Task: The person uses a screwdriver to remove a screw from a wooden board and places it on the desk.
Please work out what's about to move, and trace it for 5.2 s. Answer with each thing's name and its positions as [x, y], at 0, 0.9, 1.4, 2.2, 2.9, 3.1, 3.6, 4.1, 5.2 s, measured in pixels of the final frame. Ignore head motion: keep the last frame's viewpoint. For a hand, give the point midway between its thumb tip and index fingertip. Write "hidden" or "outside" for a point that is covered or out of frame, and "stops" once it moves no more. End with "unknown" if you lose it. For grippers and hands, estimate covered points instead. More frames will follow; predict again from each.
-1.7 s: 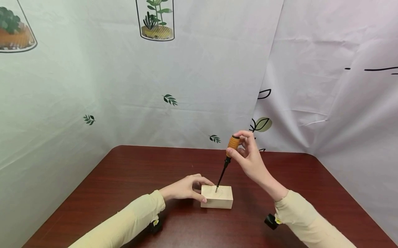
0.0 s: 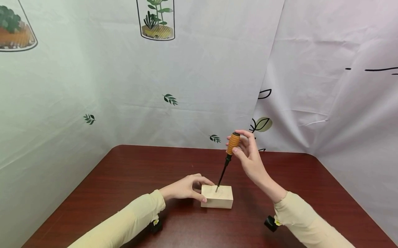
orange-handled screwdriver: [228, 158] [230, 158] [230, 158] [233, 157] [248, 158] [250, 160] [257, 160] [260, 168] [268, 182]
left hand: [208, 196] [208, 196] [208, 196] [208, 197] [208, 197] [208, 197] [209, 197] [210, 190] [216, 190]
right hand: [233, 141] [233, 141] [234, 141] [238, 139] [252, 142] [256, 146] [264, 155] [268, 164] [278, 185]

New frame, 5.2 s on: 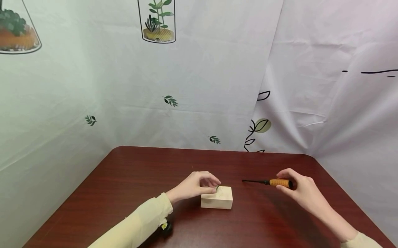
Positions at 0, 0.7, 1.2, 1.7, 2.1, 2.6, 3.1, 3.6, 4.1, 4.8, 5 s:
orange-handled screwdriver: [267, 183] [267, 194] [264, 198] [263, 199] stops
small metal screw: [217, 189] [217, 189] [217, 189] [217, 190] [217, 190] [217, 190] [217, 189] [217, 189] [217, 190] [213, 186] [209, 182]
left hand: [216, 190] [217, 194] [216, 193] [216, 193] [216, 193] [216, 192] [215, 192] [215, 192] [216, 191] [211, 187] [207, 186]
right hand: [277, 185] [274, 205] [271, 211] [270, 212] [269, 214] stops

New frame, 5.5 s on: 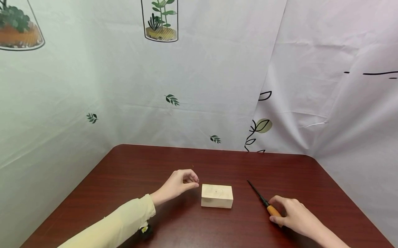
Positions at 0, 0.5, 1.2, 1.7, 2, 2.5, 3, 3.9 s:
small metal screw: [198, 183] [186, 184] [174, 182] [170, 183] [168, 183] [167, 183] stops
left hand: [196, 186] [183, 188] [170, 185] [165, 186] [164, 186] [162, 186] [163, 187] [163, 190]

